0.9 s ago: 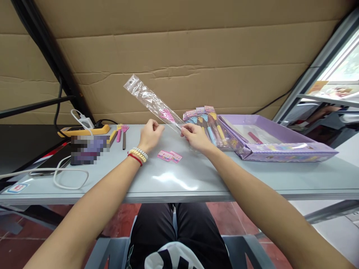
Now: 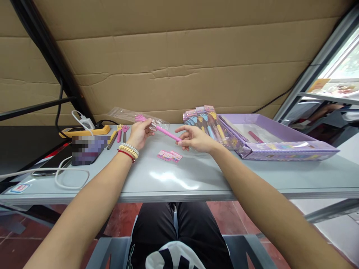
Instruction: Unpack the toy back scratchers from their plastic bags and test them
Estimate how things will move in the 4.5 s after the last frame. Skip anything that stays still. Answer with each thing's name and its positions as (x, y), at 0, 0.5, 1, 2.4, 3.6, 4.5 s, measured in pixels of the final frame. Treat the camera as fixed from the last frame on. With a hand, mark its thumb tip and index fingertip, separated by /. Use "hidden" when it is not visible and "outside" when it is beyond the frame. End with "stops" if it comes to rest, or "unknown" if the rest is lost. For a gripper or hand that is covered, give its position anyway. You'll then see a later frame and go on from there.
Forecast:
pink toy back scratcher: (158, 128) (158, 125) (158, 124) (162, 125) (166, 124) (167, 125)
clear plastic bag: (140, 119) (149, 116) (151, 117) (161, 126) (164, 120) (165, 117)
left hand: (154, 119)/(152, 123) (169, 128)/(167, 132) (169, 128)/(167, 132) (172, 134)/(169, 131) (178, 138)/(173, 135) (178, 140)/(172, 136)
right hand: (178, 145)/(175, 134) (172, 147)/(179, 138) (177, 144)/(176, 136) (173, 144)/(169, 134) (174, 146)/(170, 143) (174, 149)/(174, 151)

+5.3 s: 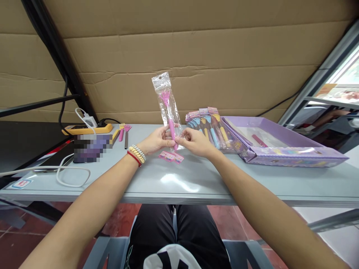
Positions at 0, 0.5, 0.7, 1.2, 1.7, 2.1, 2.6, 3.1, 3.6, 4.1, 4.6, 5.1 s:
pink toy back scratcher: (170, 120) (173, 123) (174, 121) (164, 110) (165, 114) (174, 122) (177, 128) (175, 118) (172, 116) (170, 115) (172, 117) (179, 124)
clear plastic bag: (168, 109) (173, 116) (174, 114) (165, 98) (166, 104) (181, 115) (185, 125) (182, 110) (177, 107) (175, 106) (177, 109) (187, 120)
pink label card: (168, 155) (168, 155) (168, 155) (168, 155) (168, 155) (169, 155) (170, 155) (170, 155) (171, 153) (175, 148) (191, 128) (208, 114)
left hand: (178, 144)/(180, 127) (180, 140)/(179, 137) (181, 144)/(181, 135) (165, 135)/(165, 128) (163, 139)/(164, 134) (157, 139)/(163, 133) (158, 138)/(165, 133) (159, 135)/(163, 131) (160, 136)/(161, 134) (160, 135)/(161, 132) (159, 136)/(161, 133) (158, 136)/(162, 134)
right hand: (174, 140)/(182, 141) (176, 139)/(184, 146) (177, 141)/(185, 147) (177, 150)/(179, 149) (167, 161)/(170, 155) (172, 158)/(172, 153) (169, 160)/(169, 154) (169, 159)/(169, 153) (172, 159)/(172, 152) (177, 146)/(175, 146) (196, 133)/(196, 132) (209, 119)/(211, 122)

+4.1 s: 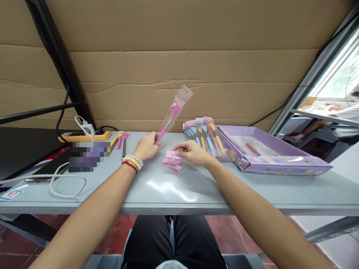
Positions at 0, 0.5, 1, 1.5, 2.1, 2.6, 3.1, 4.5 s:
pink toy back scratcher: (168, 123) (170, 125) (177, 133) (177, 136) stops
clear plastic bag: (173, 115) (175, 118) (184, 129) (184, 133) (183, 131) (181, 132) (181, 133) (181, 136)
pink label card: (173, 156) (188, 137) (204, 124) (209, 122) (214, 123) (212, 125) (209, 126) (206, 131)
right hand: (175, 154)/(173, 154) (193, 142)/(193, 140) (206, 128)/(207, 132) (210, 128)/(213, 130) (214, 125)/(219, 128) (210, 128)/(216, 125) (208, 129)/(207, 125) (207, 133)/(205, 128)

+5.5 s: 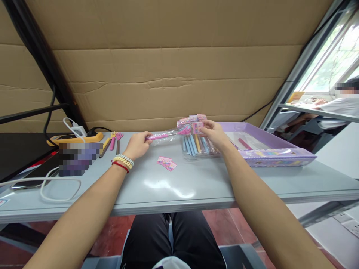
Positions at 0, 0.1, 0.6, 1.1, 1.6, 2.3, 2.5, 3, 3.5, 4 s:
pink toy back scratcher: (170, 135) (170, 135) (176, 138) (175, 138) (160, 133) (170, 142) (171, 144) (174, 144) (177, 143) (177, 143)
clear plastic bag: (176, 134) (175, 134) (181, 136) (180, 136) (162, 133) (172, 138) (172, 140) (174, 141) stops
pink label card: (197, 128) (198, 128) (207, 126) (203, 122) (173, 119) (180, 124) hidden hidden hidden hidden
left hand: (149, 140)/(153, 137) (150, 140)/(153, 137) (158, 146)/(159, 145) (159, 146)/(160, 147) (152, 144)/(150, 146) (170, 147)/(161, 146) (172, 150)/(167, 149) (171, 152)/(173, 151) (166, 149)/(167, 148) (164, 150)/(164, 148)
right hand: (197, 130)/(197, 124) (198, 131)/(197, 127) (201, 127)/(203, 126) (201, 125)/(202, 122) (199, 127)/(203, 124) (165, 153)/(167, 146) (170, 154)/(166, 150) (177, 153)/(170, 154) (178, 151)/(177, 152) (174, 159)/(179, 156)

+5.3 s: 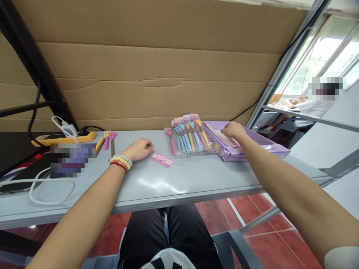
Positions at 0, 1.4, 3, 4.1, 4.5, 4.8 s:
pink back scratcher handle: (107, 143) (107, 143) (129, 133) (153, 137) (149, 137) (147, 142)
metal scratcher shaft with pink claw: (113, 145) (113, 145) hidden (170, 128) (171, 131) (173, 131)
left hand: (153, 148)/(152, 148) (145, 143)/(144, 142) (126, 142)/(124, 139) (151, 136)/(148, 140) (151, 136)/(153, 134) (157, 138)/(143, 148)
right hand: (223, 133)/(225, 132) (193, 119)/(191, 121) (157, 156)/(154, 151) (177, 126)/(181, 125) stops

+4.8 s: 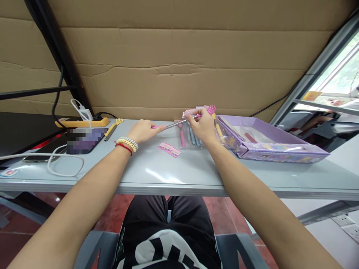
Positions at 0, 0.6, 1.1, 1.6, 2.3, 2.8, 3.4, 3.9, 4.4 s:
left hand: (166, 127)/(151, 136) (162, 128)/(159, 134) (160, 125)/(158, 129) (159, 127)/(157, 131) (158, 127)/(157, 131) (159, 128)/(157, 129) (156, 127)/(147, 131) (160, 127)/(152, 132) (162, 129)/(151, 135)
right hand: (186, 115)/(191, 116) (188, 113)/(192, 115) (186, 116)/(190, 121) (185, 119)/(191, 124) (185, 120)/(187, 125) (182, 122)/(185, 129) (189, 118)/(191, 125) (190, 118)/(192, 126) (187, 118)/(190, 127)

